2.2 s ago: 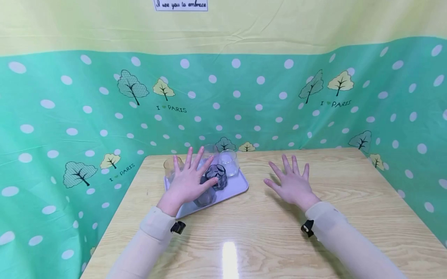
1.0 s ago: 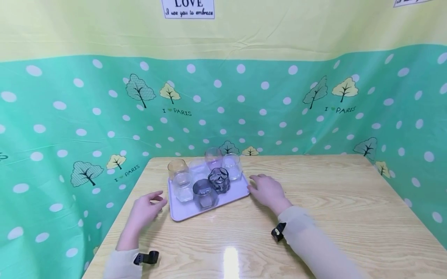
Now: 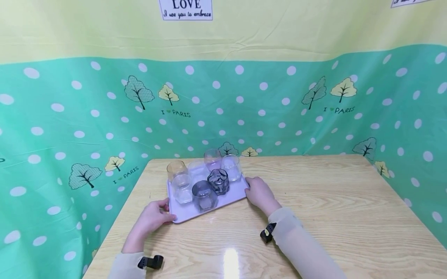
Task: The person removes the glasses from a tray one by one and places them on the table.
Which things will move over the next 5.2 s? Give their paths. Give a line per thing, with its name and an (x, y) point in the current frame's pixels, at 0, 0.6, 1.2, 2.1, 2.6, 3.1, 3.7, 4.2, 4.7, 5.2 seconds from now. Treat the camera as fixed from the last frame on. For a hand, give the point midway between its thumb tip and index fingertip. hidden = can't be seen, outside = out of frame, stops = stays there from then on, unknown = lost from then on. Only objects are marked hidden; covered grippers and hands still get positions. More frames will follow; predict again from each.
lavender plastic tray: (208, 193) (211, 192) (216, 187) stops
clear round glass: (231, 168) (231, 168) (231, 168) (231, 168) (231, 168) (231, 168) (240, 177) (239, 174) (241, 175) (243, 173)
left hand: (168, 210) (170, 206) (174, 198) (177, 202) stops
right hand: (243, 184) (249, 189) (253, 195) (254, 195) (253, 194) (250, 174) (244, 170) stops

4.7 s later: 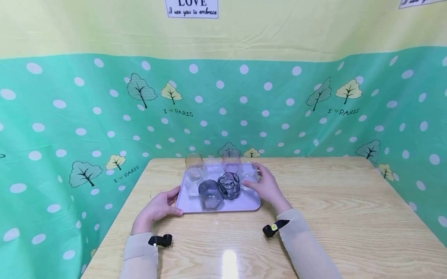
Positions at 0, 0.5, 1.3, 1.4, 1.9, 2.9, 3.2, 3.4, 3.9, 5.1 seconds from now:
clear round glass: (249, 176) (252, 175) (270, 164) (269, 163) (267, 162) stops
right hand: (246, 173) (249, 171) (271, 160) (271, 159) (268, 158) (268, 158) (268, 158) (268, 157) (268, 157) (272, 159)

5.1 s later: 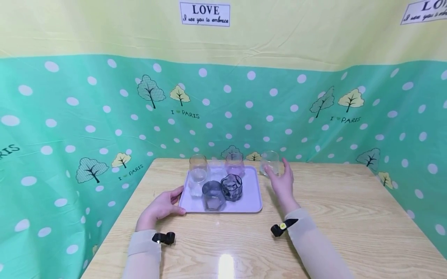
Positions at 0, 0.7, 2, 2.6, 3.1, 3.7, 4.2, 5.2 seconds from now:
right hand: (275, 162) (252, 170) (230, 182) (230, 184) (231, 185) stops

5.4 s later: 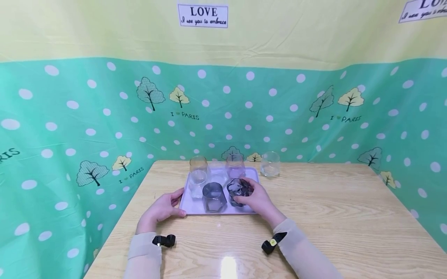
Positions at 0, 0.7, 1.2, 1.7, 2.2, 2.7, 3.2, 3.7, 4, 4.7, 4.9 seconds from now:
dark twisted-pattern glass: (240, 191) (264, 190) (291, 181) (294, 173) (293, 170) stops
right hand: (236, 189) (262, 186) (291, 177) (296, 169) (296, 166) (293, 165) (293, 166) (292, 169) unknown

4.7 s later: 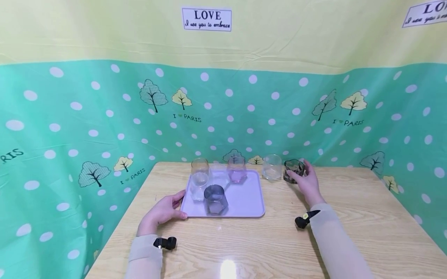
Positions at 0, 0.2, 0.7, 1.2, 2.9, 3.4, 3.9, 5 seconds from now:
right hand: (297, 165) (299, 163) (293, 164) (263, 172) (211, 194) stops

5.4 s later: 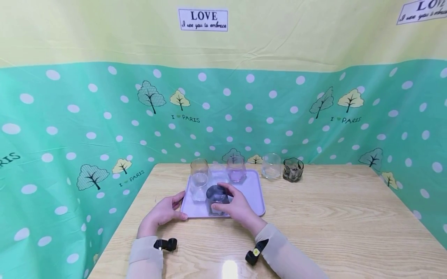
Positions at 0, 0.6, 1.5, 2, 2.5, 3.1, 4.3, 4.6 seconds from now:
smoky gray hexagonal glass: (218, 200) (220, 199) (253, 190) (274, 190) (306, 189) (319, 179) (316, 172) (316, 172)
right hand: (212, 196) (215, 194) (253, 185) (275, 185) (309, 183) (322, 173) (320, 165) (320, 165)

